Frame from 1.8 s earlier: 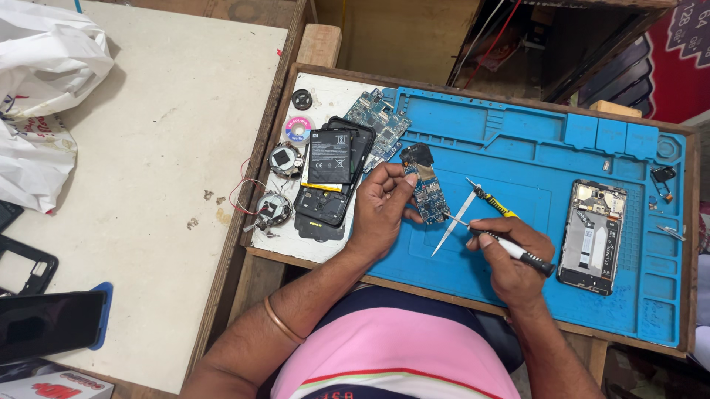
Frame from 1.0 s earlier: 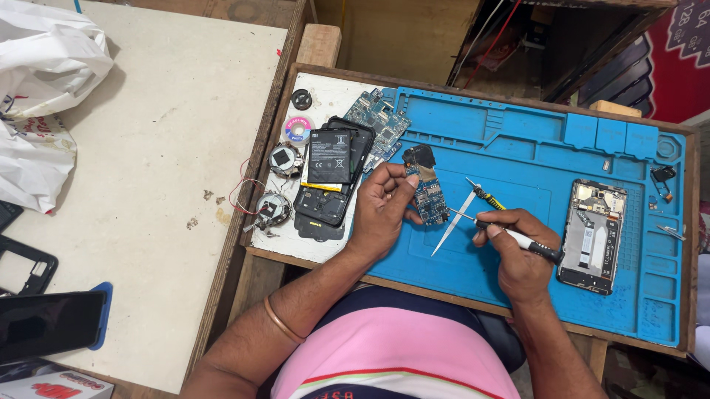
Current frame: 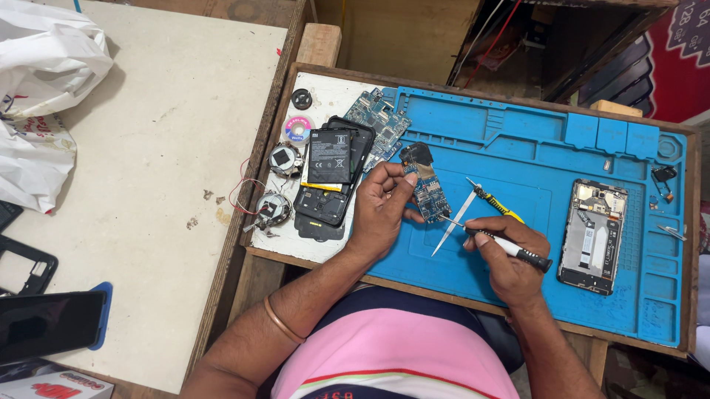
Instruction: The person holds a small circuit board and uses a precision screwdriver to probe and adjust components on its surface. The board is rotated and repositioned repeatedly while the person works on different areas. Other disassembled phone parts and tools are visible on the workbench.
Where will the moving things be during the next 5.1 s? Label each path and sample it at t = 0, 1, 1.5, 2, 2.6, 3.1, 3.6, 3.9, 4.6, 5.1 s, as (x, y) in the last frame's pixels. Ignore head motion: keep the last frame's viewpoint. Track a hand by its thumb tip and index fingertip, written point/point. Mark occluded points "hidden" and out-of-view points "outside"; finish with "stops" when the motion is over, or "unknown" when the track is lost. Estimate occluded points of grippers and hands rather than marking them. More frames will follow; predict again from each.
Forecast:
small blue phone circuit board: (425, 184) (437, 204) (451, 223) (452, 223) (454, 224) (454, 223) (454, 223) (454, 223) (448, 213) (452, 221)
white and black precision screwdriver: (505, 244) (507, 234) (493, 229) stops
left hand: (413, 177)/(415, 177) (429, 194)/(431, 191) (444, 214)/(449, 207) (444, 214)/(452, 206) (445, 214)/(454, 205) (446, 213)/(454, 206) (446, 214)/(456, 205) (446, 213)/(456, 205) (439, 204)/(447, 194) (445, 211)/(454, 202)
right hand: (480, 234)/(471, 224) (483, 222)/(481, 203) (470, 218)/(470, 206) (471, 219)/(467, 211) (473, 219)/(469, 212) (474, 219)/(468, 213) (474, 219)/(470, 213) (475, 218)/(470, 212) (467, 222)/(462, 210) (469, 219)/(465, 213)

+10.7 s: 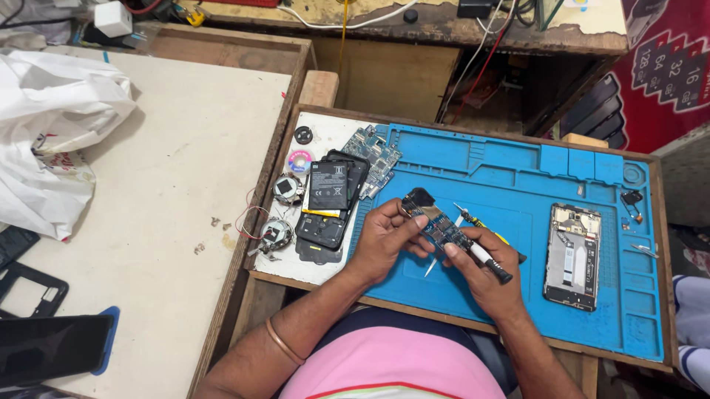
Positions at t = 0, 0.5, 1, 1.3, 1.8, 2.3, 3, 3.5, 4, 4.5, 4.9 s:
left hand: (422, 219)/(424, 218) (422, 220)/(426, 215) (425, 234)/(419, 235) (428, 238)/(419, 240) (425, 235)/(419, 237) (420, 227)/(418, 224) (422, 227)/(425, 218) (419, 225)/(424, 217) (417, 220)/(422, 214) stops
right hand: (450, 248)/(449, 238) (455, 244)/(453, 236) (457, 242)/(458, 233) (457, 240)/(456, 234) (456, 243)/(456, 234) (455, 248)/(454, 237) (467, 238)/(462, 233) (464, 241)/(458, 243) (454, 250)/(460, 242) (452, 252)/(457, 250) (440, 262)/(455, 223)

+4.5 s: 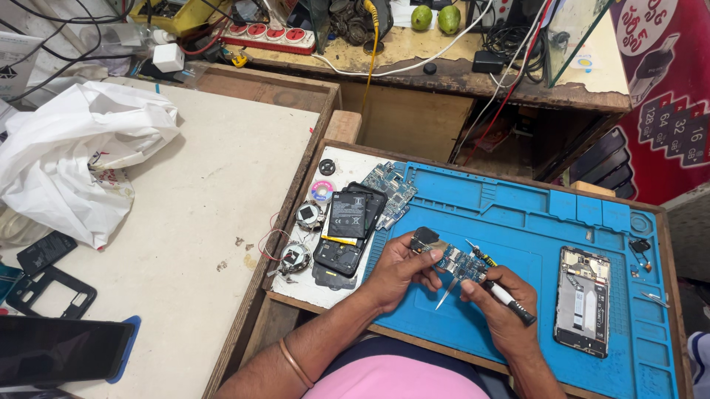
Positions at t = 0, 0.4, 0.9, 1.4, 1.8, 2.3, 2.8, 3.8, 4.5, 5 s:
white and black precision screwdriver: (500, 294) (489, 285) (489, 287) (491, 289) (485, 286) (487, 290) (487, 288) (491, 287) (489, 291) (482, 294)
right hand: (467, 285)/(472, 284) (455, 294)/(471, 257) (457, 290)/(473, 254) (459, 289)/(475, 257) (454, 292)/(468, 256) (450, 293)/(470, 259) (450, 288)/(471, 258) (455, 289)/(472, 256) (455, 290)/(468, 264) (457, 290)/(456, 276)

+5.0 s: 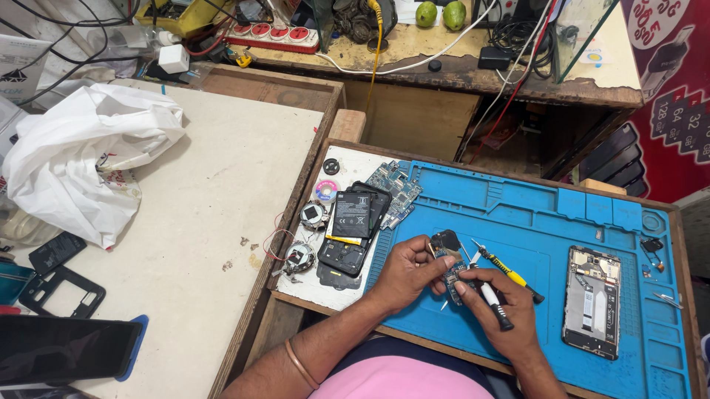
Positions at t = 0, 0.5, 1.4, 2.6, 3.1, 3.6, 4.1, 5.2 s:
white and black precision screwdriver: (488, 294) (487, 292) (491, 294) (498, 291) (496, 293) (497, 294) (503, 289) (486, 293)
left hand: (449, 261)/(451, 259) (453, 265)/(447, 268) (455, 267)/(449, 272) (452, 264)/(447, 270) (451, 260)/(447, 265) (449, 258)/(446, 265) (447, 258)/(455, 255) (440, 246)/(449, 246)
right hand: (462, 290)/(461, 275) (462, 287)/(461, 273) (463, 286)/(464, 276) (470, 282)/(472, 271) (468, 283)/(470, 271) (469, 284)/(470, 272) (475, 277)/(477, 268) (461, 288)/(455, 276)

